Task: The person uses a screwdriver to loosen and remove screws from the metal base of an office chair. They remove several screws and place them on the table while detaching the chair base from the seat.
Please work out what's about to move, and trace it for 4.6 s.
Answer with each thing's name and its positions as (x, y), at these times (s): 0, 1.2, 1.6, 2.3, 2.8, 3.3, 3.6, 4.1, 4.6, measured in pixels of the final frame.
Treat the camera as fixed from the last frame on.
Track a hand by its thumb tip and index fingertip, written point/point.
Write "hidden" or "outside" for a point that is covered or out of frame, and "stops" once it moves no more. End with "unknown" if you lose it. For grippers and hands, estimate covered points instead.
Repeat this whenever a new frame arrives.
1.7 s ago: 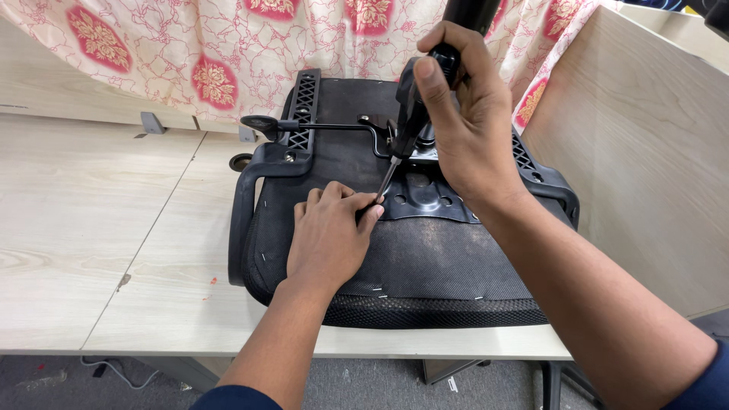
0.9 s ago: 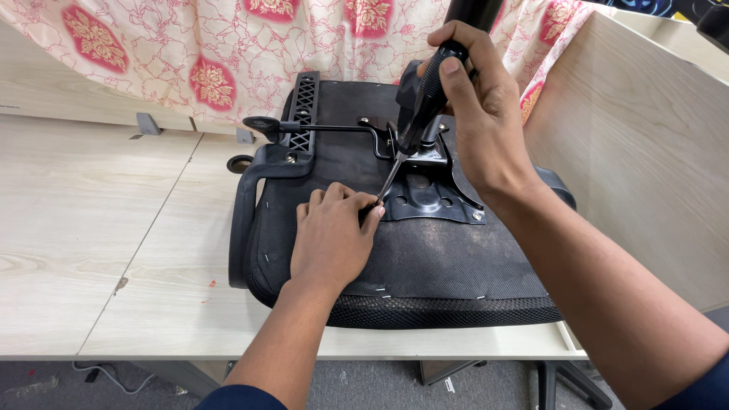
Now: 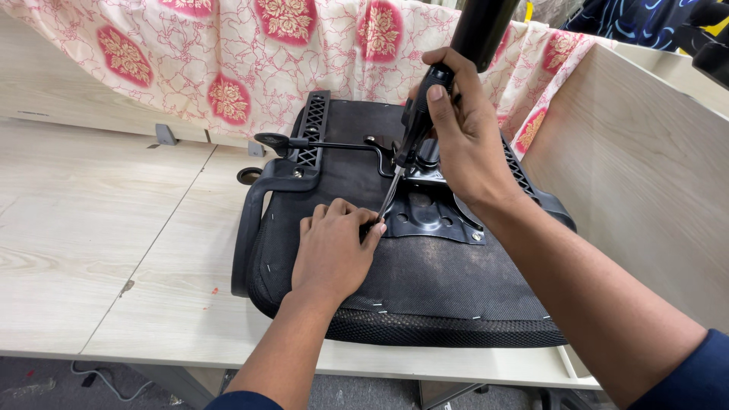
black-handled screwdriver: (410, 143) (419, 142) (424, 148) (424, 145) (422, 144) (425, 146) (430, 149) (450, 155) (454, 209)
right hand: (430, 87)/(425, 57) (453, 83)/(433, 61) (460, 89)/(443, 65) (448, 95)/(450, 63) (445, 100)/(444, 61) (448, 93)/(442, 61) (435, 103)/(457, 68) (487, 101)/(503, 75) (483, 160)/(479, 154)

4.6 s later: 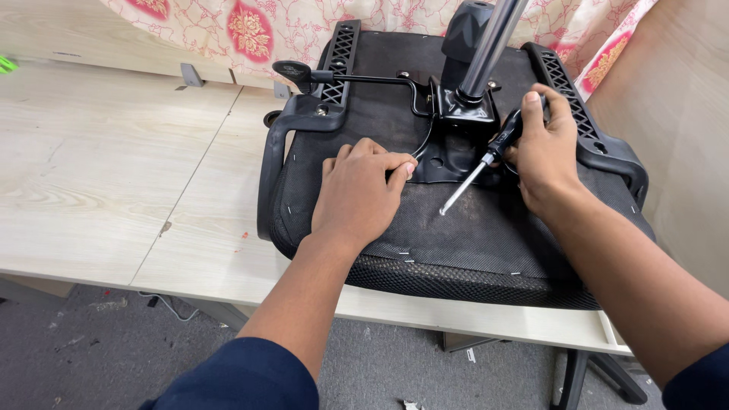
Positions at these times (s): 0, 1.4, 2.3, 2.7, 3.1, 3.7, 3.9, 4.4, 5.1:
black-handled screwdriver: (492, 155) (482, 170) (472, 179) stops
right hand: (530, 95)/(527, 89) (520, 104)/(508, 96) (483, 106)/(483, 102) (482, 112)/(482, 108) stops

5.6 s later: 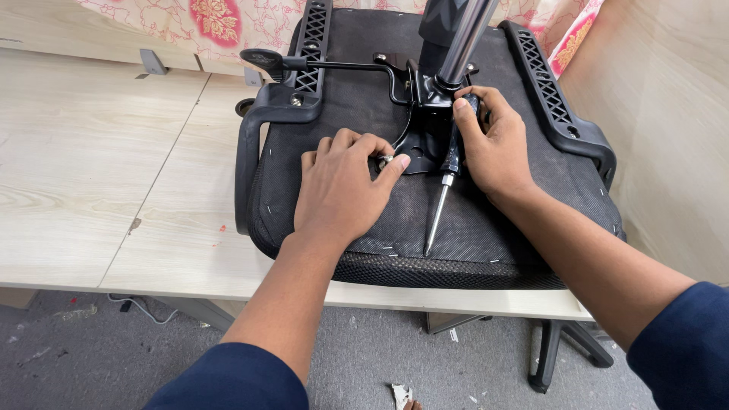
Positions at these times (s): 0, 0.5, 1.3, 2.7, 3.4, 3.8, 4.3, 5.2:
left hand: (402, 165)/(387, 163) (393, 163)/(384, 161) (395, 163)/(384, 161) (393, 163)/(388, 162) (390, 159)/(393, 156) (393, 160)/(394, 153) (390, 160)/(397, 153) (385, 166)/(381, 165)

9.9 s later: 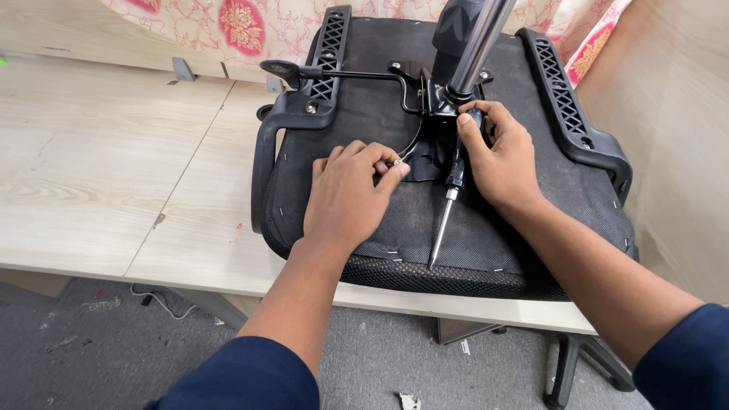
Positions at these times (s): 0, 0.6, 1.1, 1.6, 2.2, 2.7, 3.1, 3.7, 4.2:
black-handled screwdriver: (453, 188) (454, 186) (453, 188) (454, 187) (452, 189) (451, 189) (450, 188) (451, 203) (452, 203)
left hand: (404, 170)/(396, 166) (393, 166)/(403, 158) (397, 165)/(404, 160) (403, 165)/(390, 175) (394, 163)/(400, 161) (401, 168)/(393, 168) (408, 154)/(390, 162) (399, 173)/(388, 151) (394, 170)/(401, 161)
right hand: (462, 117)/(465, 114) (462, 119)/(465, 113) (462, 119)/(464, 112) (463, 118)/(464, 111) (459, 118)/(461, 112) (458, 118)/(462, 113) (458, 120)/(460, 115) (452, 132)/(454, 121) (450, 134)/(452, 124)

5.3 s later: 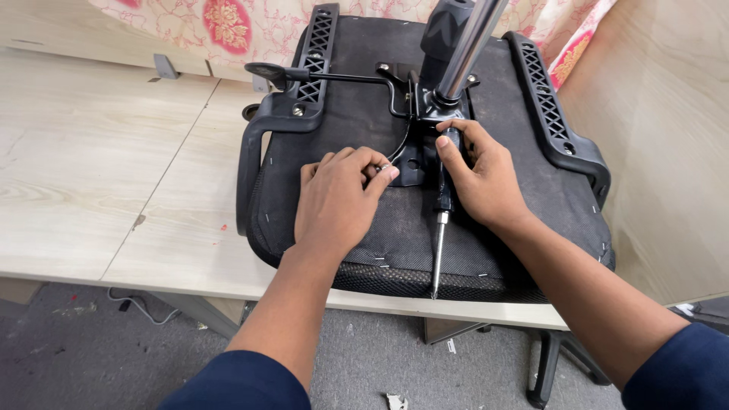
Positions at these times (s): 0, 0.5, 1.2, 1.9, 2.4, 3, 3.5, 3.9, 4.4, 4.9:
black-handled screwdriver: (443, 211) (450, 208) (449, 211) (448, 208) (451, 210) (429, 212) (424, 219) (425, 224) (421, 226) (349, 184)
small silver screw: (385, 167) (387, 166) (384, 166) (388, 164) (387, 164) (381, 160) (384, 163) (389, 163) (367, 155) (287, 150)
left hand: (394, 172)/(385, 173) (387, 166)/(386, 169) (393, 170)/(377, 166) (392, 167)/(387, 167) (394, 169)/(378, 168) (381, 164)/(383, 167) (394, 172)/(374, 171) (402, 164)/(379, 169) (382, 153)/(364, 169) (286, 135)/(296, 140)
right hand: (441, 142)/(441, 131) (442, 140)/(441, 132) (440, 141)/(439, 132) (440, 140)/(439, 132) (438, 137)/(437, 131) (422, 142)/(433, 139) (416, 148)/(426, 143) (418, 152)/(428, 147) (410, 151)/(422, 139) (328, 109)/(348, 91)

